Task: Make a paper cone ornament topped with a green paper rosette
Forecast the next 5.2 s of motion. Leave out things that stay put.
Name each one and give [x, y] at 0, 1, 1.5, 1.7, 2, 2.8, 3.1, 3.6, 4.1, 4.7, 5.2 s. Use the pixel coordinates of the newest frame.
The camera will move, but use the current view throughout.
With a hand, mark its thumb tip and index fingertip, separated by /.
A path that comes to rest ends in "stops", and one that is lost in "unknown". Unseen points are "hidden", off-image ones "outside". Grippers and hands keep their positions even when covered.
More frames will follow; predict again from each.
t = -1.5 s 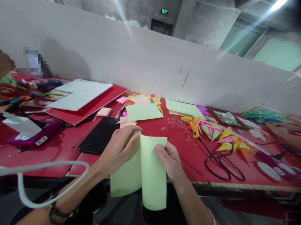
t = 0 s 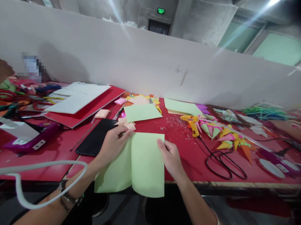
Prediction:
light green paper for folding: [148, 162] [163, 148] [160, 140] [162, 137] [172, 133] [164, 156] [167, 158] [162, 154] [160, 158] stops
light green paper half sheet: [116, 170] [134, 144] [127, 139] [124, 134] [125, 128] [141, 121] stops
left hand: [132, 130]/[127, 139] [133, 129]/[134, 131] [120, 120]/[121, 130] [114, 118]/[117, 123] [112, 119]/[114, 124] [145, 138]/[148, 122] [155, 164]/[158, 143] [155, 169]/[158, 143] [158, 169]/[158, 142] unknown
right hand: [159, 140]/[160, 152] [172, 135]/[169, 133] [168, 135]/[164, 141] [174, 133]/[169, 136] [181, 132]/[179, 129] [179, 154]/[168, 151] [181, 159]/[171, 154] [168, 157]/[169, 161] [156, 150]/[160, 152] [155, 148]/[160, 151] [155, 147]/[160, 150]

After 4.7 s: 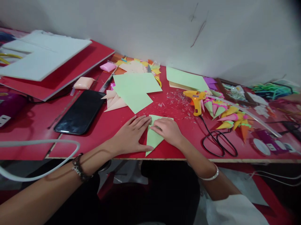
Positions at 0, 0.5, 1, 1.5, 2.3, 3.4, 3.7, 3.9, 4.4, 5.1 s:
light green paper for folding: [154, 137] [154, 137] [154, 137] [154, 137] [158, 133] [161, 132] [154, 143] [152, 143] [146, 150] [146, 143]
right hand: [150, 127]/[156, 129] [150, 126]/[156, 129] [151, 125]/[157, 128] [152, 124]/[156, 126] [166, 149]/[155, 147] [155, 152]/[152, 138] [161, 162]/[155, 143] [161, 163]/[153, 149] [154, 161]/[145, 151] [150, 156]/[145, 153]

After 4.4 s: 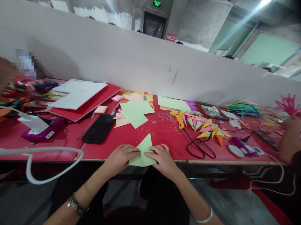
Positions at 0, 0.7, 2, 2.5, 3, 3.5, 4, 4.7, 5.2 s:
light green paper for folding: [144, 153] [144, 148] [146, 144] [142, 145] [143, 146] [143, 147] [143, 146] [155, 144] [153, 141]
left hand: [130, 157]/[141, 154] [133, 158]/[137, 156] [132, 156]/[144, 154] [120, 157]/[132, 156] [116, 155]/[132, 155] [115, 155]/[131, 155] [118, 159]/[133, 156] [147, 149]/[150, 147] [145, 143]/[146, 138]
right hand: [151, 162]/[144, 153] [147, 158]/[143, 155] [147, 148]/[151, 152] [143, 155]/[134, 150] [154, 158]/[144, 153] [160, 160]/[150, 154] [148, 150]/[144, 139] [160, 137]/[153, 140] [155, 135]/[154, 133]

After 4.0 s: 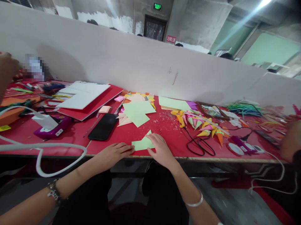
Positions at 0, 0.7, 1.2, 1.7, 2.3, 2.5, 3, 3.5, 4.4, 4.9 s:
light green paper for folding: [144, 143] [156, 142] [154, 139] [152, 140] [152, 142] stops
small light green paper strip: hidden hidden hidden hidden hidden hidden hidden [157, 141] [166, 144] [168, 145]
left hand: [121, 155]/[135, 152] [149, 147]/[151, 144] [147, 141]/[147, 136] [145, 139]/[147, 134] [146, 139]/[148, 137] [146, 139]/[148, 137] [146, 140]/[148, 139] [146, 140]/[147, 140] [147, 140]/[148, 139] [146, 139]/[149, 135]
right hand: [150, 147]/[146, 136] [161, 135]/[154, 138] [156, 133]/[155, 131] [153, 131]/[151, 129] [155, 133]/[152, 133] [156, 133]/[153, 134] [158, 134]/[155, 135] [159, 136]/[156, 136] [170, 139]/[166, 138] [172, 137]/[168, 137]

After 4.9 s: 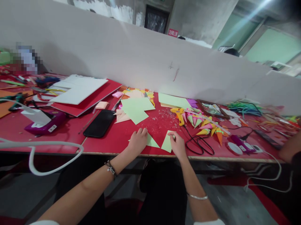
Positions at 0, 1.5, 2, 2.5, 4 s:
light green paper for folding: [150, 141] [144, 137] [142, 139] [148, 137] [148, 141]
small light green paper strip: [167, 142] [137, 94] stops
left hand: [145, 136]/[148, 133] [134, 90]/[133, 90] unknown
right hand: [171, 136]/[168, 135] [148, 142]/[150, 129] [151, 140]/[148, 133] [156, 141]/[151, 140] [156, 143]/[158, 148]

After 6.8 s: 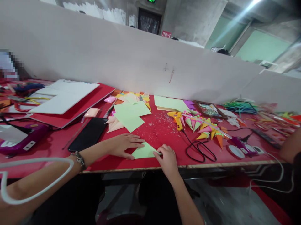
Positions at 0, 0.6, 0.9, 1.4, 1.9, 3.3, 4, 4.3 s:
light green paper for folding: [145, 151] [145, 150] [146, 150] [146, 152] [141, 159] [143, 144] [138, 143] [138, 143]
left hand: [134, 159]/[146, 146] [130, 161]/[145, 145] [129, 162]/[145, 145] [130, 160]/[145, 145] [134, 171]/[142, 152] [139, 135]/[136, 139] [132, 136]/[127, 146] [133, 138]/[127, 146]
right hand: [154, 151]/[158, 155] [142, 162]/[137, 157] [142, 163]/[138, 159] [171, 161]/[164, 157] [147, 169]/[144, 161] [151, 137]/[152, 145] [157, 135]/[155, 138] [147, 134]/[145, 134]

